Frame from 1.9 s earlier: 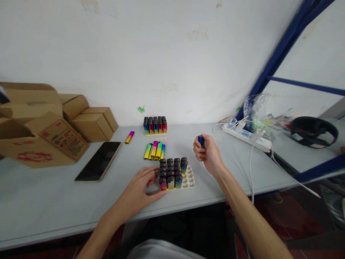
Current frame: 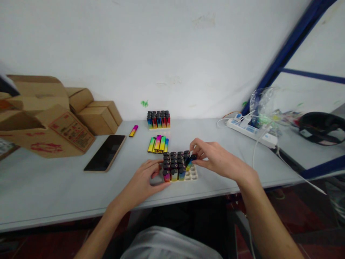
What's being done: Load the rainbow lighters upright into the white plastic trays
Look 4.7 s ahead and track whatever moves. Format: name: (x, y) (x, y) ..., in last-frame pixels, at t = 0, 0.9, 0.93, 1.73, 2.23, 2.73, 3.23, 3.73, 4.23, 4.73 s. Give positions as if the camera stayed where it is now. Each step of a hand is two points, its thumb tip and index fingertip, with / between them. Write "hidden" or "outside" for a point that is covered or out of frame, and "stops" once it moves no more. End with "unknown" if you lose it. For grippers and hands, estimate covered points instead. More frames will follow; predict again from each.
green rainbow lighter: (162, 144) (162, 144) (162, 144) (189, 131) (205, 130) (208, 134) (208, 134) (205, 136) (203, 139) (200, 140)
blue rainbow lighter: (166, 145) (166, 145) (166, 145) (166, 145) (166, 145) (166, 145) (181, 143) (190, 142) stops
pink rainbow lighter: (157, 142) (157, 142) (157, 142) (157, 142) (157, 142) (157, 142) (180, 141) (192, 140) stops
green rainbow lighter: hidden hidden hidden (154, 145) (154, 145) (154, 145) (165, 144) (179, 142) (183, 140) (183, 140)
green rainbow lighter: (151, 145) (151, 145) (151, 145) (151, 145) (151, 145) (151, 145) (162, 144) (172, 143) stops
left hand: (168, 181)/(153, 180) (169, 182)/(155, 180) (169, 182)/(155, 180) (169, 182)/(155, 181) (168, 182)/(153, 181) (161, 146)/(157, 134) (184, 142)/(175, 135) (180, 132)/(176, 133) (161, 157)/(163, 155) (157, 175)/(164, 163)
right hand: (194, 163)/(191, 154) (170, 141)/(159, 139) (168, 141)/(157, 140) (192, 132)/(191, 131) (202, 130)/(198, 132) (208, 124)/(200, 136) (206, 123)/(198, 135) (202, 125)/(202, 142) (200, 132)/(201, 143) (197, 133)/(200, 146)

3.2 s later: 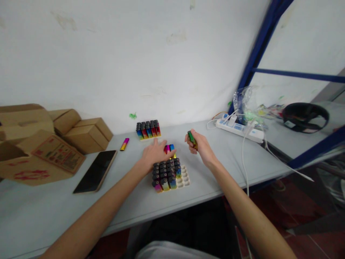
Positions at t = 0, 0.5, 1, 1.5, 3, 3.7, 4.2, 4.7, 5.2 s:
white plastic tray of lighters: (171, 178) (171, 178) (171, 178) (171, 178) (165, 172) (142, 180) (141, 153) (155, 148) (158, 149)
green rainbow lighter: (192, 140) (192, 142) (190, 145) (188, 146) (174, 169) (150, 177) (148, 151) (161, 147) (165, 148)
blue rainbow lighter: (172, 150) (180, 149) (180, 149) (180, 149) (180, 149) (180, 149) (180, 149) (188, 142) (182, 144)
green rainbow lighter: (155, 154) (167, 151) (163, 151) (163, 151) (163, 151) (163, 151) (163, 151) (163, 151) (177, 150)
green rainbow lighter: (153, 154) (164, 152) (162, 151) (162, 151) (162, 151) (162, 151) (162, 151) (162, 151) (174, 150)
left hand: (175, 149)/(166, 143) (169, 140)/(167, 141) (151, 169)/(155, 165) (150, 187)/(156, 174) (157, 186)/(152, 174) (134, 196)/(127, 179) (137, 165)/(133, 155) (150, 158)/(148, 147) (153, 161)/(150, 144)
right hand: (190, 129)/(186, 141) (189, 131)/(191, 147) (188, 138)/(190, 148) (186, 139)/(189, 151) (176, 172)/(176, 168) (153, 178)/(157, 172) (183, 159)/(176, 140) (188, 146)/(183, 139) (180, 146)/(178, 145)

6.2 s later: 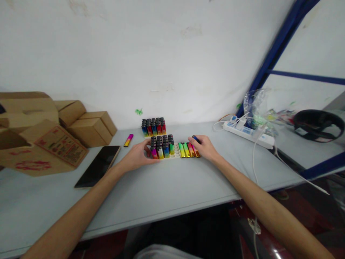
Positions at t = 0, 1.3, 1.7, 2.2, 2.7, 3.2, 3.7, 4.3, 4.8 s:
blue rainbow lighter: (197, 140) (174, 148) (172, 150) stops
pink rainbow lighter: (196, 151) (196, 151) (196, 151) (196, 151) (197, 139) (187, 139) (194, 137) (192, 141) (188, 141)
right hand: (188, 139)/(196, 146) (173, 151)/(176, 146) (171, 154)/(176, 149) (197, 152)/(193, 141) (198, 150)/(194, 132) (188, 142)/(185, 132) (188, 132)/(195, 143) (185, 139)/(193, 148) (183, 140)/(185, 142)

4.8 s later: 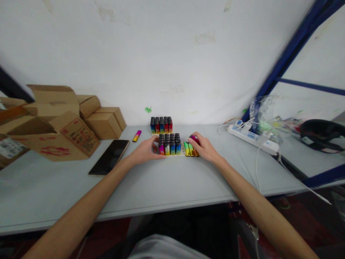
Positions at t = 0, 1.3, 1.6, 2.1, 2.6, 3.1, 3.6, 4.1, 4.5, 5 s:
pink rainbow lighter: (195, 140) (183, 136) (183, 137) stops
red rainbow lighter: (196, 151) (196, 151) (196, 151) (196, 151) (197, 148) (201, 136) (201, 134) (203, 135) (201, 137) (199, 135)
right hand: (189, 139)/(191, 142) (182, 134)/(182, 135) (181, 135)/(181, 136) (182, 141)/(180, 137) (194, 149)/(192, 141) (197, 137)/(197, 135) (195, 132)/(198, 138) (195, 133)/(200, 142) (194, 135)/(198, 143) (195, 132)/(193, 132)

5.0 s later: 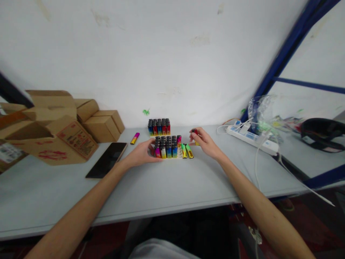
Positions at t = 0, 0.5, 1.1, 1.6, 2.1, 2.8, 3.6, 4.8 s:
red rainbow lighter: (196, 137) (181, 140) (180, 142) stops
green rainbow lighter: (189, 151) (189, 151) (189, 151) (189, 151) (192, 144) (196, 135) (195, 136) (182, 147)
right hand: (192, 134)/(190, 134) (179, 138)/(180, 139) (180, 142)/(185, 140) (182, 148)/(183, 143) (193, 149)/(188, 143) (188, 132)/(195, 141) (189, 135)/(196, 143) (181, 145)/(183, 142)

